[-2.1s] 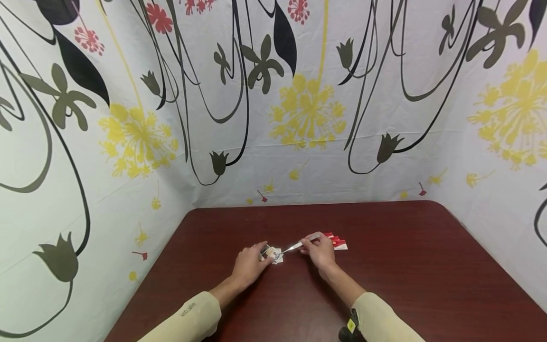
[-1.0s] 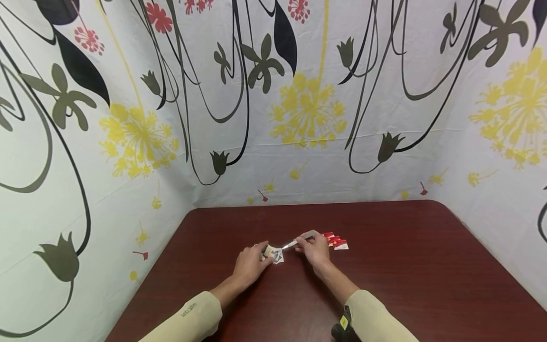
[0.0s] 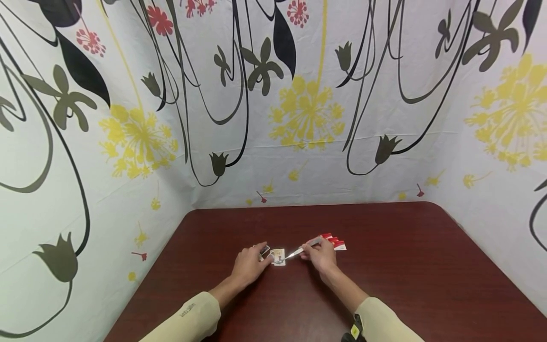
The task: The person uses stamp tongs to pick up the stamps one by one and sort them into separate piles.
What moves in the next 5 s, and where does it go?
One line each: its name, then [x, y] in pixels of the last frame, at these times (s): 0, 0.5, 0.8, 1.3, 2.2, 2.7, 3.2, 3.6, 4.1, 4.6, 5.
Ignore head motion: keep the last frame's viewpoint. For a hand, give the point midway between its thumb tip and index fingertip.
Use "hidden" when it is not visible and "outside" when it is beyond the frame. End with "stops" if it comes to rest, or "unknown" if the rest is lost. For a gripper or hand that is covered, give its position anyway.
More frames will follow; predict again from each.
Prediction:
metal stamp tongs: [303, 249] [302, 250] [303, 249] [304, 249] [306, 245] [306, 244] [315, 241] [335, 242] [368, 254] [375, 261] [375, 262]
cream and yellow stamp: [279, 256] [279, 257] [280, 257] [280, 257] [280, 258] [281, 258] [291, 255] [308, 256] [340, 270] [347, 281] [348, 281]
right hand: [309, 246] [309, 247] [310, 246] [310, 246] [313, 242] [313, 241] [323, 238] [344, 238] [376, 249] [382, 257] [384, 259]

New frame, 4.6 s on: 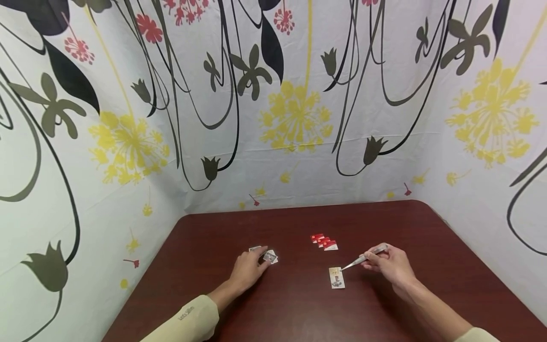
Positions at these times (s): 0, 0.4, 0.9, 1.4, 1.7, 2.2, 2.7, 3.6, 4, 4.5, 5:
metal stamp tongs: [364, 258] [365, 259] [371, 255] [361, 247] [345, 243] [315, 241] [298, 242] [291, 244] [286, 247] [283, 249] [282, 250]
left hand: [274, 254] [274, 254] [274, 254] [272, 251] [266, 245] [263, 248] [261, 252] [264, 255] stops
right hand: [371, 254] [373, 256] [379, 252] [370, 243] [354, 238] [324, 236] [306, 239] [295, 241] [293, 244] [289, 246] [288, 246]

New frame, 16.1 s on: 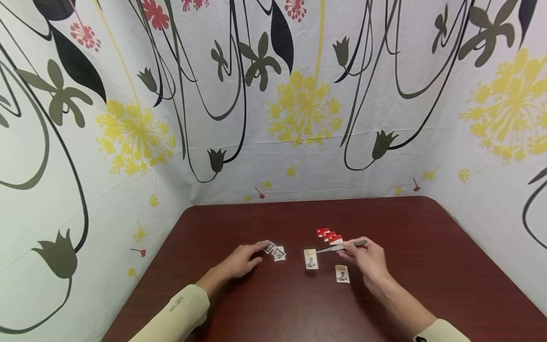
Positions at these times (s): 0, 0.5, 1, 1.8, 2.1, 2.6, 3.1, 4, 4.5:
metal stamp tongs: [341, 247] [372, 261] [381, 269] [383, 270] [384, 269] [385, 263] [369, 245] [320, 234] [307, 238]
cream and yellow stamp: [311, 259] [338, 271] [347, 279] [349, 280] [349, 279] [349, 281] [349, 281] [349, 281] hidden
right hand: [350, 243] [380, 260] [388, 268] [390, 268] [391, 268] [393, 260] [378, 242] [328, 231] [315, 234]

